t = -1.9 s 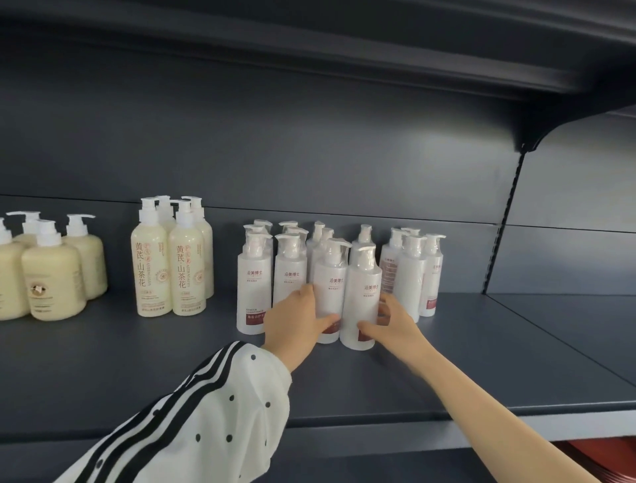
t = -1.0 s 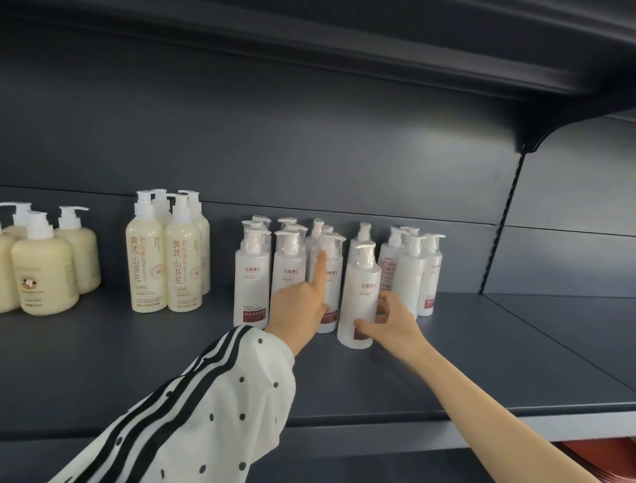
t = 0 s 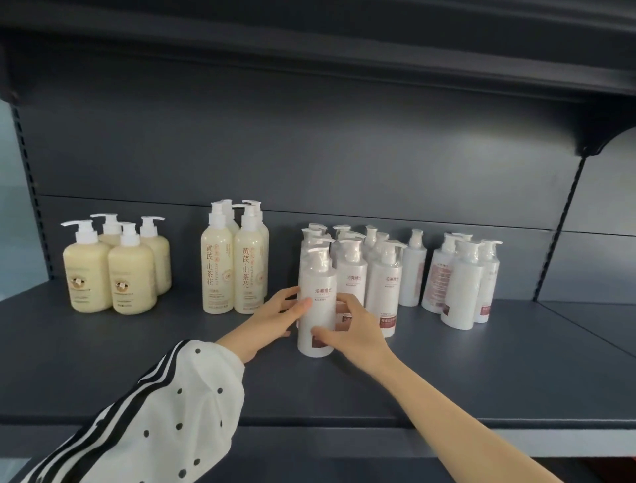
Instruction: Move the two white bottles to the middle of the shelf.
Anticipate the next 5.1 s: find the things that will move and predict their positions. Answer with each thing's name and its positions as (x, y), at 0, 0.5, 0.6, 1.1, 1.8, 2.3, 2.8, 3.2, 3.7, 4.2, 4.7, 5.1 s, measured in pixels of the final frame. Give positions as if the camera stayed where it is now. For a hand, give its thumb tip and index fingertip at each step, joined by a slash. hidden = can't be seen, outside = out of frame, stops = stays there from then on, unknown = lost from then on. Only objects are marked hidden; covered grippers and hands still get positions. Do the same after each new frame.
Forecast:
white pump bottle with red label: (462, 290) (462, 290) (462, 290) (461, 290) (435, 307) (395, 320) (355, 318) (351, 312) (358, 310) stops
white pump bottle with red label: (487, 285) (487, 285) (487, 285) (487, 285) (487, 285) (487, 285) (487, 285) (487, 285) (487, 285) (480, 285) (473, 286) (451, 303)
left hand: (312, 296)/(305, 286) (316, 314)/(299, 288) (316, 315)/(302, 290) (315, 314)/(303, 290) (315, 315)/(303, 292) (315, 316)/(303, 292) (315, 320)/(303, 293) (314, 319)/(304, 289) stops
right hand: (313, 329)/(328, 297) (397, 294)/(401, 294) (439, 292)/(448, 285) (460, 302)/(480, 290) (429, 331)/(432, 308) (384, 330)/(411, 315) (344, 329)/(365, 304) (344, 325)/(361, 303) (400, 295)/(403, 296) (471, 303)/(494, 297) (458, 304)/(484, 296) (432, 323)/(462, 309)

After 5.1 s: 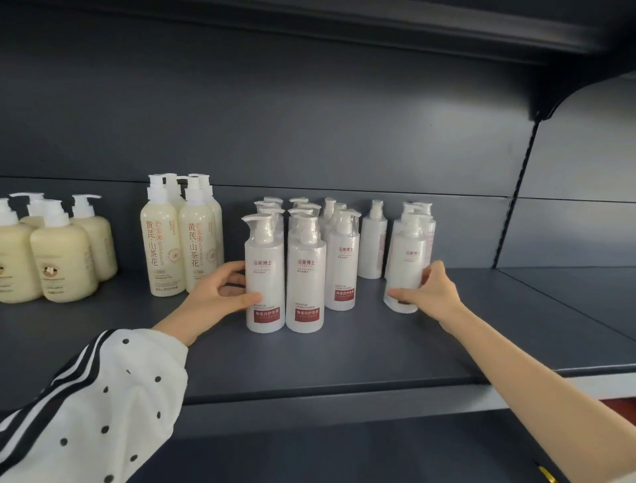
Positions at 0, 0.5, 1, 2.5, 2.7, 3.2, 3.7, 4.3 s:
white pump bottle with red label: (264, 280) (266, 281) (267, 280) (268, 280) (267, 280) (267, 280) (255, 265) (255, 265)
white pump bottle with red label: (406, 269) (343, 285) (353, 282) (347, 279) stops
white pump bottle with red label: (401, 247) (401, 247) (401, 247) (384, 278) (387, 277) (363, 301) (277, 301) (281, 300)
left hand: (260, 295)/(255, 263) (264, 295)/(258, 265) (261, 282)/(259, 267) (259, 273)/(260, 269) (259, 273)/(259, 269) (262, 275)/(257, 271) (266, 306)/(261, 287) (301, 308)/(262, 281)
right hand: (389, 291)/(419, 276) (328, 313)/(363, 286) (349, 285)/(358, 287) (379, 292)/(385, 265) (372, 282)/(396, 266) (366, 314)/(371, 288) (293, 316)/(291, 291) (378, 290)/(366, 282)

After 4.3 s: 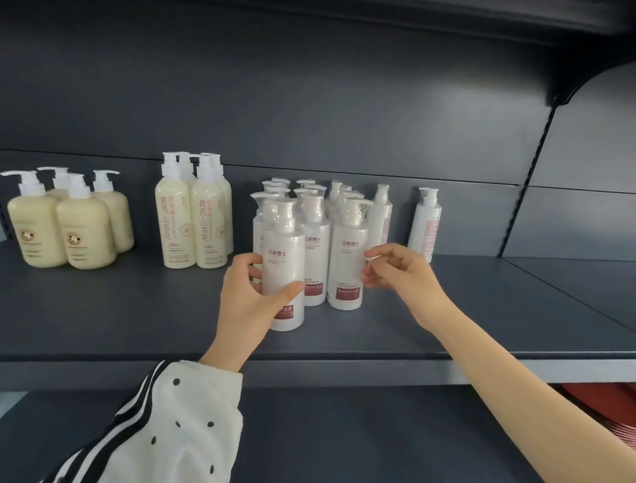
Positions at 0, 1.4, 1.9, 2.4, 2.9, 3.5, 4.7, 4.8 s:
white pump bottle with red label: (283, 273) (290, 269) (291, 270) (273, 272) (271, 273) (262, 273) (271, 272) (271, 272)
white pump bottle with red label: (379, 221) (386, 244) (387, 253) (380, 275) (323, 277) (310, 274) stops
left hand: (301, 281)/(266, 254) (311, 281)/(274, 253) (307, 303)/(275, 257) (292, 306)/(256, 259) (284, 295)/(256, 260) (274, 293)/(244, 259) (281, 293)/(253, 261) (277, 296)/(253, 261)
right hand: (376, 268)/(365, 260) (391, 258)/(390, 245) (373, 255)/(396, 244) (381, 283)/(378, 264) (324, 283)/(339, 268) (316, 279)/(328, 271) (410, 243)/(424, 243) (408, 246)/(420, 243)

